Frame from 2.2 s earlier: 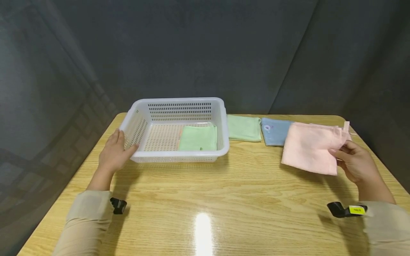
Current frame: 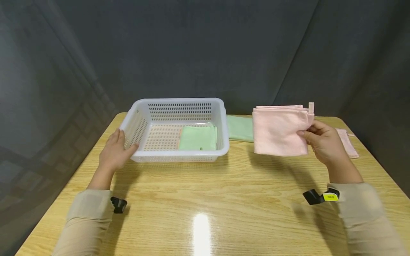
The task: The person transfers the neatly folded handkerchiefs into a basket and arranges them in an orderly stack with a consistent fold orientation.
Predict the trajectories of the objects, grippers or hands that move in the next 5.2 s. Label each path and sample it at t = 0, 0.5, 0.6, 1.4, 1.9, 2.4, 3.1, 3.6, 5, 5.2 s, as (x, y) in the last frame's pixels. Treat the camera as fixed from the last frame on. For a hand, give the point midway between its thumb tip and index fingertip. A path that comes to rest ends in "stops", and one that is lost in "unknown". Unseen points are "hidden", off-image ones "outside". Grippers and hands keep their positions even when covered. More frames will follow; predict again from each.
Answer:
folded pink handkerchief: (281, 131) (273, 129) (272, 129) (264, 123) (257, 121) (250, 120) (241, 119) (234, 117) (214, 122) (214, 123)
right hand: (302, 127) (294, 125) (293, 125) (285, 119) (279, 117) (271, 116) (261, 116) (253, 114) (230, 119) (229, 120)

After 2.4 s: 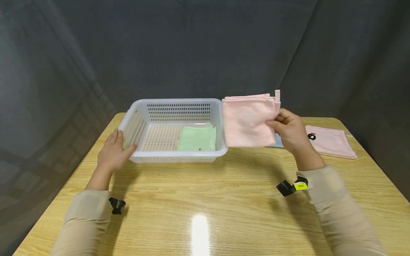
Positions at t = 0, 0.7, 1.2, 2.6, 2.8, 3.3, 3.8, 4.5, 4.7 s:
folded pink handkerchief: (249, 121) (240, 120) (233, 118) (213, 123) (213, 124) (209, 124) (203, 125) (196, 127) (194, 127)
right hand: (270, 117) (260, 117) (252, 115) (229, 119) (228, 120) (224, 120) (217, 121) (207, 122) (205, 122)

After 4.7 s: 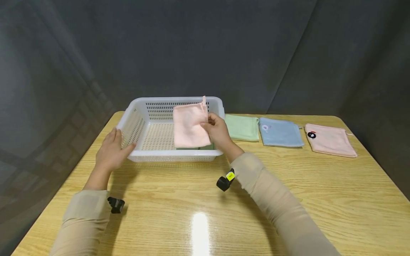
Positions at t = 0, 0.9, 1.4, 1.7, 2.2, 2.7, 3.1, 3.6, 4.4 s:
folded pink handkerchief: (191, 126) (189, 132) (192, 133) (192, 134) (193, 136) (194, 138) (194, 139) stops

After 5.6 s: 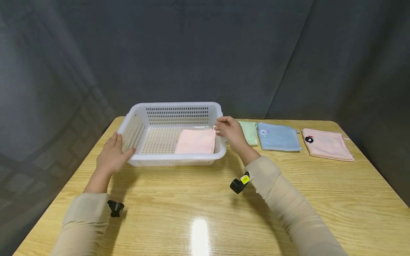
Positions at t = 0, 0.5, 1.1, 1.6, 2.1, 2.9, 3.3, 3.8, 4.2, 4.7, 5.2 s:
right hand: (219, 121) (233, 120) (246, 125) (255, 128) (261, 129) (259, 139) (258, 142) (256, 140) (254, 134) (253, 132) (254, 129)

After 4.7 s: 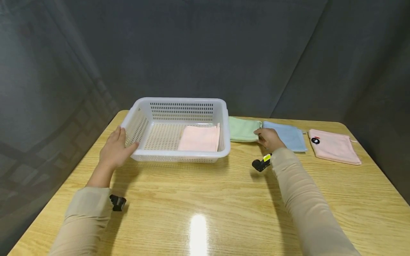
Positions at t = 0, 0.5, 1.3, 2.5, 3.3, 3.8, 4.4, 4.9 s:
folded light green handkerchief: (245, 130) (245, 130) (248, 123) (258, 111) (251, 107) (241, 109) (231, 112) (223, 116)
right hand: (258, 131) (259, 128) (262, 118) (276, 104) (270, 100) (260, 101) (249, 104) (240, 106)

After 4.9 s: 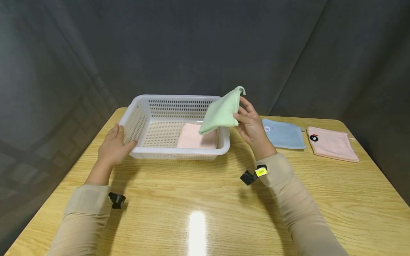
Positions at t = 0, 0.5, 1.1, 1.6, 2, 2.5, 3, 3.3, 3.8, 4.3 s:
folded light green handkerchief: (222, 113) (216, 116) (209, 119) (204, 123) (199, 123) (193, 124) (190, 126) (191, 128) (195, 132) (195, 135)
right hand: (239, 104) (233, 106) (226, 110) (220, 112) (213, 112) (206, 114) (201, 115) (203, 118) (209, 125) (212, 133)

